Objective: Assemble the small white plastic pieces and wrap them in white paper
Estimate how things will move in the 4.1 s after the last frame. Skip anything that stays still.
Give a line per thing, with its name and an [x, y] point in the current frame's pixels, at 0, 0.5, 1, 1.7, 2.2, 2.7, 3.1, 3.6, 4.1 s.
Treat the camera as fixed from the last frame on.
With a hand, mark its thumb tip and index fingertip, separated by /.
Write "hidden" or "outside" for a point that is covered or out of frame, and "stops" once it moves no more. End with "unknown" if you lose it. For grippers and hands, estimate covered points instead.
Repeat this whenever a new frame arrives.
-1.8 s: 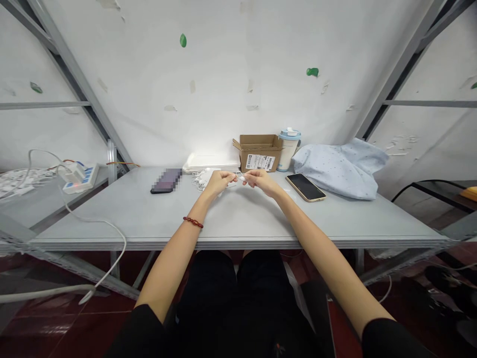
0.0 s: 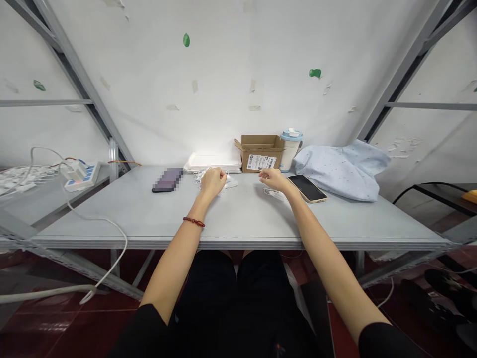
small white plastic tag: hidden hidden hidden [266, 187] [270, 189] [261, 175] [253, 174] stops
left hand: [224, 175]/[226, 178] [226, 177]/[227, 180] [228, 177]/[229, 181] [229, 178]/[230, 182] [229, 179]/[231, 182] [232, 179]/[234, 182] [239, 180]/[240, 178] [241, 177]/[240, 183] [245, 177]/[240, 184]
right hand: [262, 180]/[258, 178] [276, 193]/[272, 189] [272, 190]/[270, 191] [264, 187]/[264, 186] [276, 193]/[272, 192] [263, 178]/[262, 179] [253, 175]/[257, 181] [250, 176]/[257, 183] [253, 173]/[260, 180]

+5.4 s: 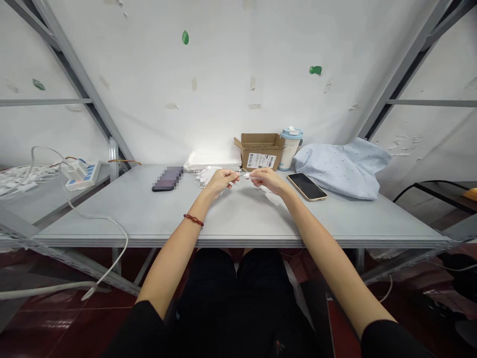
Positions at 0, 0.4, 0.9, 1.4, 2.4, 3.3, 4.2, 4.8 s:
small white plastic tag: hidden hidden hidden hidden [262, 187] [251, 175] stops
left hand: [243, 173]/[238, 180] [244, 173]/[238, 179] [242, 174]/[239, 180] [241, 174]/[239, 180] [228, 178]/[229, 181] [240, 180]/[241, 184] [242, 177]/[241, 180] [243, 177]/[240, 180]
right hand: [249, 175]/[256, 181] [247, 175]/[254, 181] [245, 176]/[248, 182] [244, 177]/[246, 182] [269, 192]/[266, 190] [256, 174]/[255, 179] stops

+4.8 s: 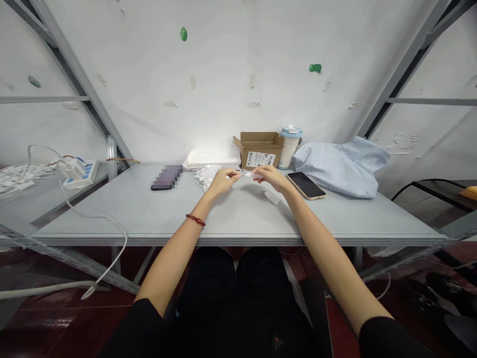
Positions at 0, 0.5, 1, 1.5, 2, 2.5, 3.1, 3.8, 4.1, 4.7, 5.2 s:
small white plastic tag: [248, 174] [247, 174] [245, 177] [245, 179] [235, 174] hidden hidden hidden hidden hidden hidden
small white plastic tag: [271, 198] [271, 198] [271, 198] [271, 198] [271, 198] [271, 198] [262, 188] [249, 178] stops
left hand: [243, 175]/[240, 179] [243, 176]/[240, 179] [240, 179]/[240, 182] [242, 180]/[241, 184] [230, 174]/[232, 178] [227, 176]/[228, 179] [230, 176]/[232, 181] [238, 180]/[240, 184] [238, 182]/[241, 186] [238, 179]/[239, 181] [237, 179]/[238, 181]
right hand: [254, 172]/[252, 177] [252, 174]/[252, 178] [247, 179]/[251, 181] [246, 180]/[250, 182] [253, 181]/[256, 179] [263, 197]/[269, 193] [265, 192]/[265, 190] [249, 182]/[250, 178] stops

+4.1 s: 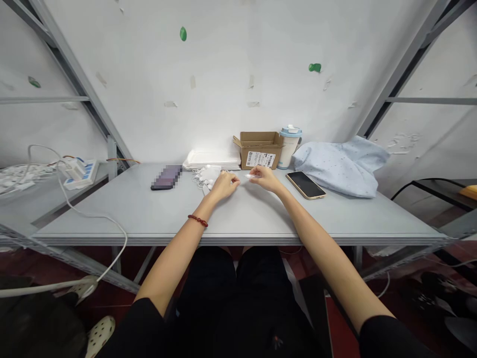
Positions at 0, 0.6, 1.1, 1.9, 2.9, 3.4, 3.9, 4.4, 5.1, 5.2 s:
small white plastic tag: [249, 176] [247, 177] [247, 177] [247, 177] [245, 180] [244, 180] [224, 170] hidden hidden hidden
bunch of white plastic tags: [207, 176] [207, 176] [207, 176] [207, 176] [207, 176] [207, 176] [221, 179] stops
left hand: [238, 182]/[240, 186] [237, 178]/[238, 181] [237, 178]/[238, 181] [237, 178]/[238, 181] [237, 182]/[239, 185] [237, 181]/[239, 184] [218, 168]/[221, 171] [220, 173]/[222, 177] stops
right hand: [249, 179]/[251, 176] [248, 180]/[249, 176] [247, 180]/[249, 177] [248, 180]/[249, 177] [245, 182]/[247, 180] [245, 182]/[246, 179] [248, 183]/[246, 179] [248, 184]/[245, 181] [241, 165]/[234, 164] [239, 166]/[232, 165]

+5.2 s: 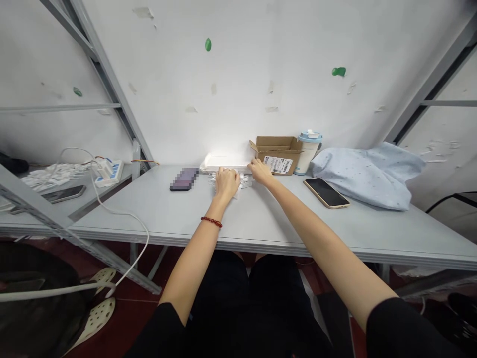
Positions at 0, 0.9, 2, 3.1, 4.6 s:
white paper sleeve: [228, 159] [230, 160] [271, 179] [276, 180] [276, 181]
left hand: [237, 174]/[238, 180] [213, 160]/[217, 163] [242, 170]/[240, 176] [224, 183]/[223, 185] [218, 180]/[220, 179]
right hand: [255, 170]/[248, 169] [263, 180]/[256, 161] [257, 185]/[257, 164] [265, 184]/[264, 167] [263, 183]/[262, 169]

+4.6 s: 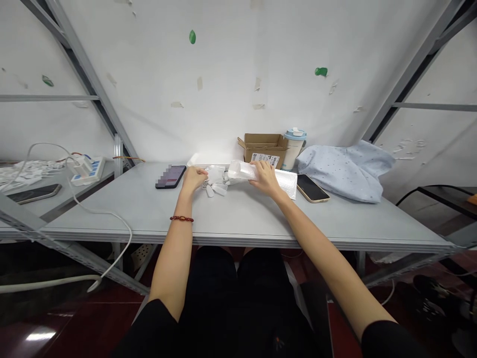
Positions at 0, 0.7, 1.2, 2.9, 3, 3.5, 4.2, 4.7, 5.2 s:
bunch of white plastic tags: [216, 178] [216, 178] [219, 179] [215, 176] [215, 175] [219, 164] [224, 175] [228, 175] [231, 174]
left hand: [206, 177]/[207, 175] [207, 166]/[209, 168] [221, 167]/[221, 169] [207, 168]/[206, 170] [205, 164]/[205, 167] [212, 153]/[211, 156] [227, 168]/[227, 172] [230, 168]/[231, 173] [235, 173]/[229, 176]

